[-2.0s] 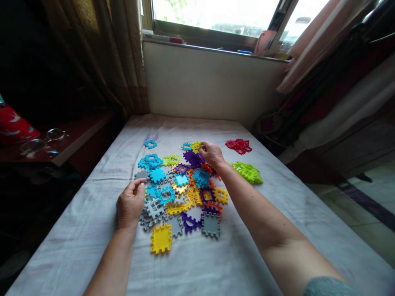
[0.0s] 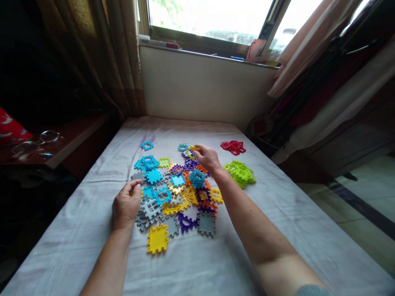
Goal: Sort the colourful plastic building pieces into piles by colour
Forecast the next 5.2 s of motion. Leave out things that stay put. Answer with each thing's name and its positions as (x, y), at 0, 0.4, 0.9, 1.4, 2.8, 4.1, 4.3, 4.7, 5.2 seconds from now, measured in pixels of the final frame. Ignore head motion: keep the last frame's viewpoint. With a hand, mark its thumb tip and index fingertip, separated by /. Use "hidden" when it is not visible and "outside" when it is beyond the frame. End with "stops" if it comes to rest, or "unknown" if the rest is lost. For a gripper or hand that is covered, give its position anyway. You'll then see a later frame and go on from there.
lime green cut-out piece: (190, 152) (241, 167) hidden hidden hidden hidden hidden hidden hidden
pile of lime green pieces: (240, 173) (240, 173) (240, 173) (240, 173) (248, 164) (251, 164) stops
grey solid square piece: (206, 224) (206, 224) (206, 224) (206, 224) (206, 224) (206, 224) (206, 224) (192, 204) (187, 200)
yellow solid square piece: (157, 238) (157, 238) (157, 238) (157, 238) (157, 238) (157, 238) (157, 238) (157, 238) (160, 231)
left hand: (138, 185)/(140, 182) (138, 185)/(140, 182) (139, 185)/(140, 182) (139, 186)/(141, 182) (138, 186)/(139, 183) (139, 186)/(141, 182) (138, 186)/(141, 182) (138, 184)/(138, 178) (163, 238)/(155, 200)
right hand: (194, 152)/(192, 148) (245, 164)/(243, 163) (199, 161)/(196, 160) (164, 164)/(165, 162) (232, 165)/(236, 157) (230, 177)/(229, 168) (212, 200)/(211, 181) (183, 212)/(186, 184) (210, 182)/(210, 174)

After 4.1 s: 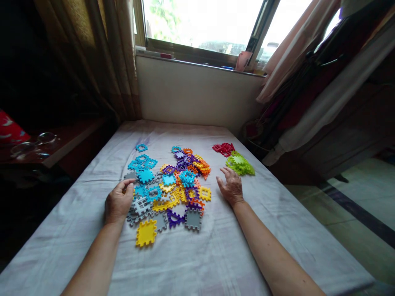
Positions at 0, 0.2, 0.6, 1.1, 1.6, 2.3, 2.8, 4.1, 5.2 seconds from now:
pile of mixed-colour pieces: (169, 187) (169, 187) (168, 186) (168, 184) (173, 175) (168, 178) (169, 183) (168, 177) (165, 175)
grey solid square piece: (193, 218) (193, 218) (181, 202) (177, 199) (183, 199) (183, 201) (183, 201) hidden (188, 183)
yellow solid square piece: (146, 233) (146, 233) (146, 233) (149, 227) (167, 194) (167, 194) (167, 194) (160, 206) (152, 206)
left hand: (131, 185)/(134, 182) (130, 185)/(133, 182) (131, 184)/(131, 178) (152, 235)/(146, 199) (158, 186)/(152, 173) (136, 162)/(135, 164) (155, 156)/(153, 153) (150, 208)/(154, 193) (158, 211)/(161, 200)
right hand: (219, 177)/(219, 170) (200, 199)/(201, 181) (172, 211)/(176, 184) (199, 182)/(199, 175) (190, 189)/(189, 180) (189, 159)/(189, 155) (182, 147)/(181, 149) (198, 195)/(197, 185) (187, 183)/(189, 175)

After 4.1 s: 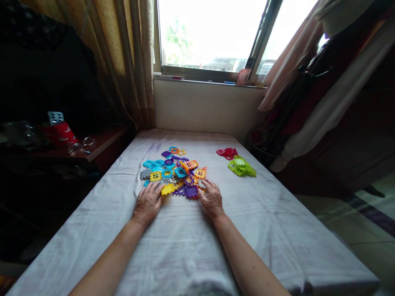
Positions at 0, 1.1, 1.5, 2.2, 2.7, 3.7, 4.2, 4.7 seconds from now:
grey solid square piece: hidden (192, 178) (209, 187) (208, 188) (207, 188) (207, 188) hidden hidden
grey plain square piece: hidden hidden (146, 184) (148, 188) (148, 190) (213, 185) hidden hidden
left hand: (160, 196)/(164, 185) (166, 199)/(169, 190) (146, 188)/(145, 181) (153, 193)/(153, 185) (151, 188)/(149, 181) (166, 199)/(170, 195) (148, 191)/(153, 186) (147, 190)/(145, 182)
right hand: (200, 189)/(200, 180) (191, 178)/(194, 172) (215, 182)/(214, 178) (211, 185)/(209, 183) (206, 185)/(203, 179) (218, 184)/(217, 180) (213, 189)/(211, 185) (207, 189)/(204, 184)

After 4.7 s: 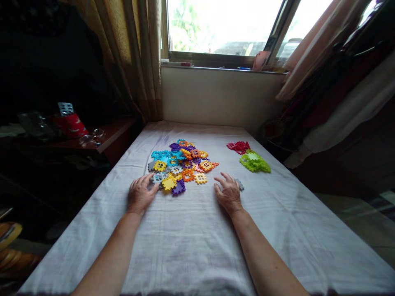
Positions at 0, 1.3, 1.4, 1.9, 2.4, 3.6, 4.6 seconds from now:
grey window piece: (157, 178) (240, 180) (237, 181) (232, 184) (232, 184) (232, 184) hidden
grey cut-out piece: hidden (159, 185) (159, 185) (156, 187) (156, 182) (185, 190) (231, 178)
left hand: (157, 183)/(154, 174) (160, 188)/(156, 183) (160, 189)/(157, 183) (158, 187)/(156, 187) (152, 182)/(151, 184) (177, 191)/(179, 190) (160, 192)/(156, 189)
right hand: (217, 184)/(214, 179) (248, 175)/(246, 175) (243, 176)/(242, 176) (239, 179)/(236, 178) (240, 179)/(236, 178) (192, 192)/(190, 194) (239, 178)/(237, 178)

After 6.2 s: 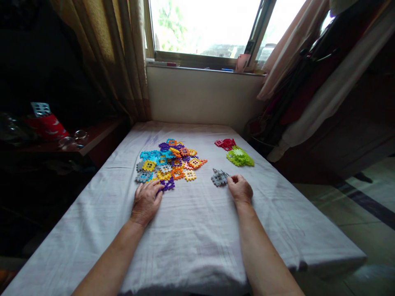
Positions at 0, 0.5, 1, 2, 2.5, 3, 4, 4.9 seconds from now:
grey four-hole piece: (165, 169) (165, 169) (165, 169) (165, 169) (165, 169) (167, 168) (223, 172) (222, 174)
yellow solid square piece: hidden (148, 189) (145, 194) (142, 198) stops
left hand: (161, 192)/(165, 188) (142, 184)/(142, 178) (146, 182)/(145, 179) (180, 187)/(182, 182) (153, 181)/(156, 177) (165, 172)/(165, 171) (175, 187)/(176, 182) (168, 189)/(168, 182)
right hand: (229, 178)/(229, 180) (232, 176)/(230, 184) (232, 176)/(229, 176) (219, 176)/(220, 175) (214, 175)/(216, 171) (232, 172)/(230, 168) (228, 174)/(226, 172) (237, 179)/(232, 175)

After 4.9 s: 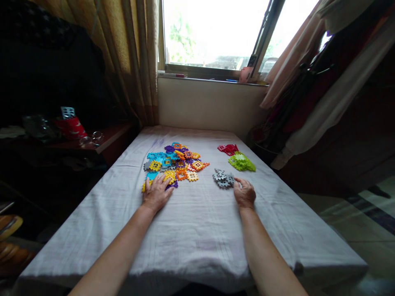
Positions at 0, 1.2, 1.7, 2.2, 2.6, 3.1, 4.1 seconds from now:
grey flat square piece: (147, 166) (147, 166) (148, 165) (198, 186) (228, 172) (228, 175) hidden
left hand: (171, 188)/(171, 181) (165, 179)/(161, 177) (150, 168)/(147, 161) (199, 195)/(197, 172) (176, 178)/(177, 167) (156, 171)/(157, 170) (159, 172)/(157, 170)
right hand: (237, 182)/(233, 178) (228, 181)/(223, 178) (229, 180)/(225, 177) (202, 185)/(200, 181) (233, 170)/(233, 168) (237, 173)/(236, 174) (238, 175)/(235, 173)

